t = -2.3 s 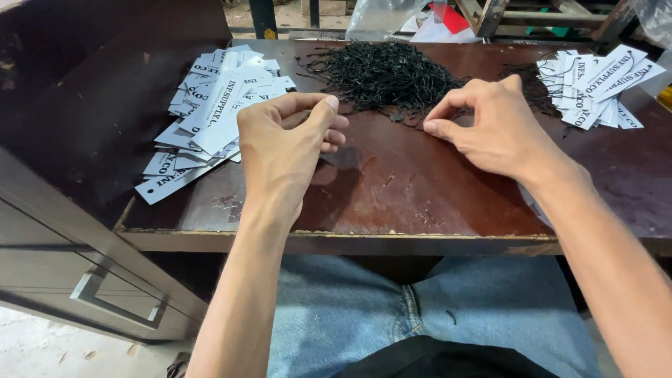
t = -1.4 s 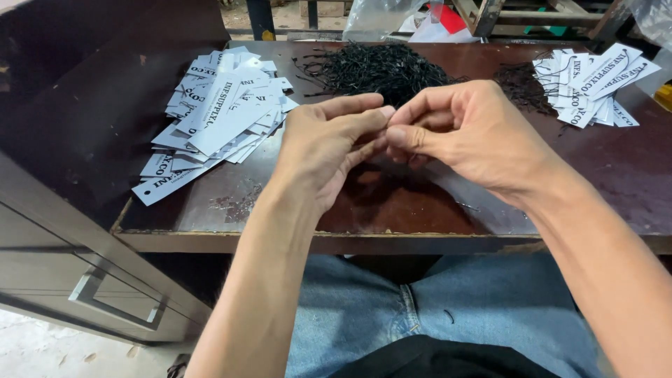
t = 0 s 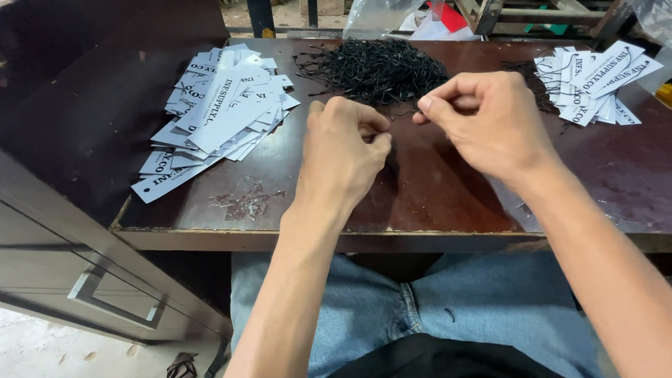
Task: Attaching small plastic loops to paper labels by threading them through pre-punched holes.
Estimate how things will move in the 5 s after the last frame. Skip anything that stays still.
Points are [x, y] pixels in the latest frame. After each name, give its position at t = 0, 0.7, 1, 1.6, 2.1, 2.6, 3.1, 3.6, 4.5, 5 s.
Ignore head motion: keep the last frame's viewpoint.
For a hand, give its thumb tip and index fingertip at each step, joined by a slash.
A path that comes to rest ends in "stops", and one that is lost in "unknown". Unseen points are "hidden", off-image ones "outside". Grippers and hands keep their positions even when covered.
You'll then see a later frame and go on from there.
white paper label: [223, 113] [223, 113] [223, 113] [223, 113] [223, 113] hidden hidden hidden [376, 113] [391, 105]
black plastic string loop: [404, 116] [391, 142] [384, 141] [365, 132] [366, 140] [380, 139] [428, 130] [439, 126] [399, 112] [404, 119]
left hand: [380, 135]/[390, 129] [377, 99]/[363, 85] [319, 91]/[305, 78] [363, 102]/[372, 94] [355, 114]/[337, 93] [274, 110]/[255, 79] [260, 122]/[252, 101] [249, 93]/[255, 101] [356, 111]/[378, 111] [380, 101]/[392, 96]
right hand: [419, 106]/[416, 112] [408, 183]/[404, 181] [432, 193]/[423, 183] [356, 123]/[352, 99] [353, 126]/[351, 119] [390, 98]/[394, 87] [435, 52]/[438, 50] [446, 22]/[453, 21] [391, 112]/[390, 117] [398, 107]/[389, 109]

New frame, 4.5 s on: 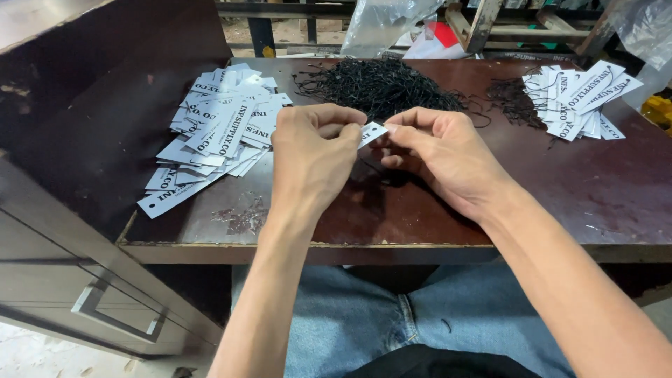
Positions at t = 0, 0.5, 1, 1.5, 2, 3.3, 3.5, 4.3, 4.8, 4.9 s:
white paper label: [368, 134] [381, 128] [380, 130] [379, 153] [384, 167] [340, 118] [347, 119] [581, 100] [573, 96] [573, 96]
black plastic string loop: [391, 131] [396, 138] [395, 132] [379, 132] [381, 118] [337, 106] [344, 106] hidden hidden hidden
left hand: [350, 131]/[371, 130] [372, 122]/[384, 117] [372, 123]/[383, 123] [372, 132]/[382, 127] [386, 131]/[382, 118] [315, 98]/[299, 95] [323, 99]/[308, 94] [306, 111]/[313, 117] [313, 127]/[323, 133] [313, 126]/[323, 133]
right hand: [384, 131]/[383, 135] [389, 127]/[381, 129] [396, 122]/[378, 135] [375, 127]/[377, 140] [382, 116]/[372, 118] [386, 140]/[382, 133] [382, 142]/[377, 139] [583, 90]/[602, 97] [366, 147]/[363, 142] [349, 153]/[347, 149]

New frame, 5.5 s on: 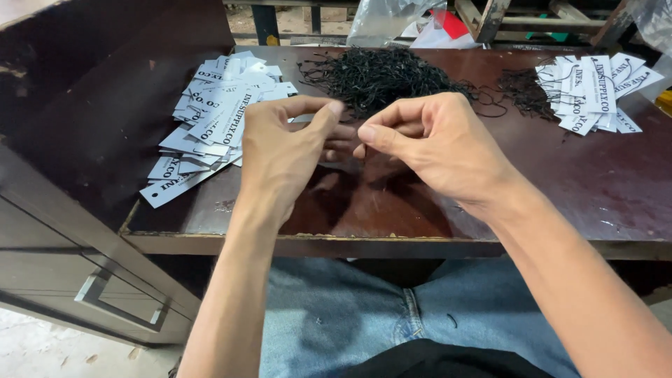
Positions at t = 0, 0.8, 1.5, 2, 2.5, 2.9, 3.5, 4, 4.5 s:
black plastic string loop: hidden hidden [402, 129] [394, 124] [428, 124] [424, 130] [409, 121] [408, 135] [468, 130]
left hand: [343, 104]/[350, 108] [335, 110]/[352, 87] [350, 110]/[342, 97] [353, 112]/[356, 106] [352, 112]/[355, 102] [409, 125]/[419, 133] [341, 103]/[349, 98] [321, 126]/[326, 116] [296, 122]/[290, 107]
right hand: [357, 133]/[354, 144] [416, 102]/[400, 101] [409, 130]/[405, 144] [395, 121]/[398, 133] [439, 118]/[434, 131] [434, 129]/[428, 139] [457, 130]/[452, 128] [455, 144]/[449, 139] [488, 115]/[472, 116]

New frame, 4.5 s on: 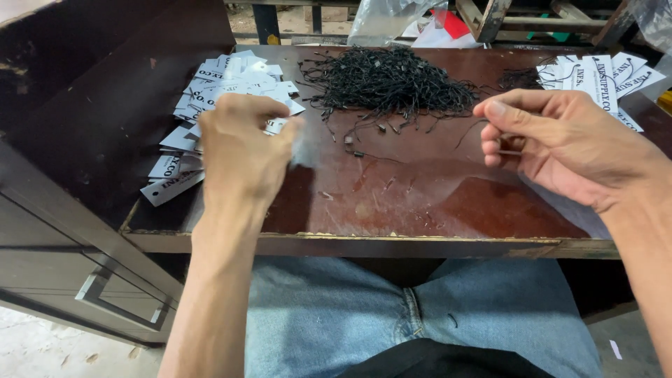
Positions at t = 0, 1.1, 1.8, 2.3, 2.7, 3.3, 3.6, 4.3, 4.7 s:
white paper label: hidden [332, 106] [414, 95] [403, 115] [404, 129] [386, 145] [378, 132] [339, 109] [380, 104]
black plastic string loop: [469, 129] [428, 118] [421, 132] [417, 125] [417, 136] [405, 119] [396, 106] [409, 119] [384, 104]
left hand: [298, 120]/[292, 106] [327, 129]/[319, 88] [395, 131]/[418, 95] [390, 141]/[426, 114] [399, 153]/[430, 117] [395, 110]/[393, 114] [365, 106]/[357, 102] [316, 97]/[304, 79] [357, 86]/[350, 65]
right hand: [489, 113]/[474, 115] [438, 108]/[442, 103] [430, 96]/[449, 79] [438, 102]/[444, 77] [417, 111]/[419, 100] [413, 107]/[408, 103] [430, 104]/[425, 97] [457, 130]/[455, 122] [419, 135]/[403, 129]

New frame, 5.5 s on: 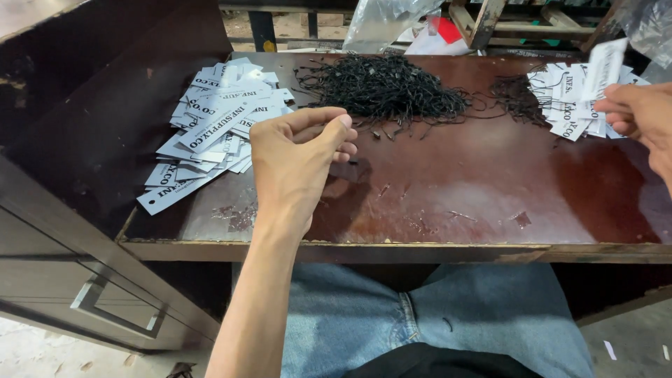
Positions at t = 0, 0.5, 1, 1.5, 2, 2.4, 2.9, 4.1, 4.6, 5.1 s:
white paper label: [604, 71] [581, 85] stops
black plastic string loop: hidden hidden [374, 133] [377, 137] [372, 149] [376, 147] [394, 143] [365, 136] [372, 152] [375, 151]
left hand: [346, 117]/[354, 118] [326, 113]/[337, 115] [317, 112]/[326, 114] [355, 110]/[364, 124] [370, 115]/[356, 98] [312, 109]/[292, 97] [321, 117]/[317, 116] [356, 116]/[335, 115] [254, 115]/[227, 95] [244, 119]/[235, 97]
right hand: [610, 88]/[608, 96] [403, 137]/[403, 134] [378, 133]/[382, 139] [381, 131]/[382, 146] [386, 170]/[385, 186] [423, 173]/[425, 187] [450, 151]/[450, 161] [356, 136]/[343, 138] [372, 123]/[372, 131] [375, 126]/[375, 131]

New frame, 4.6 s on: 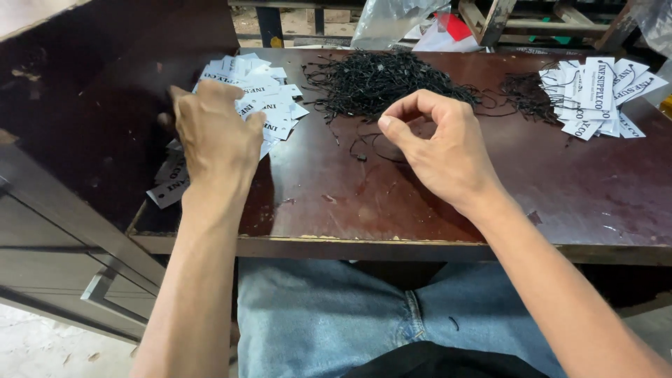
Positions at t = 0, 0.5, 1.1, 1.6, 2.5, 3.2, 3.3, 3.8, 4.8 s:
white paper label: hidden hidden hidden [384, 109] [379, 130] [410, 167] [412, 166] [403, 157] [381, 111]
black plastic string loop: [382, 150] [385, 149] [381, 148] [386, 143] [398, 140] [382, 126] [383, 126] [384, 120] [428, 118]
left hand: [263, 111]/[237, 91] [253, 116]/[245, 93] [287, 101]/[290, 110] [372, 111]/[376, 126] [393, 131]/[397, 124] [384, 136]/[377, 112] [385, 136]/[384, 124] [380, 123]/[378, 129] [344, 103]/[335, 103]
right hand: [383, 120]/[382, 129] [386, 124]/[385, 129] [381, 124]/[380, 132] [385, 118]/[386, 124] [395, 92]/[413, 145] [381, 116]/[381, 137] [385, 110]/[379, 132] [387, 103]/[383, 110] [485, 125]/[485, 125]

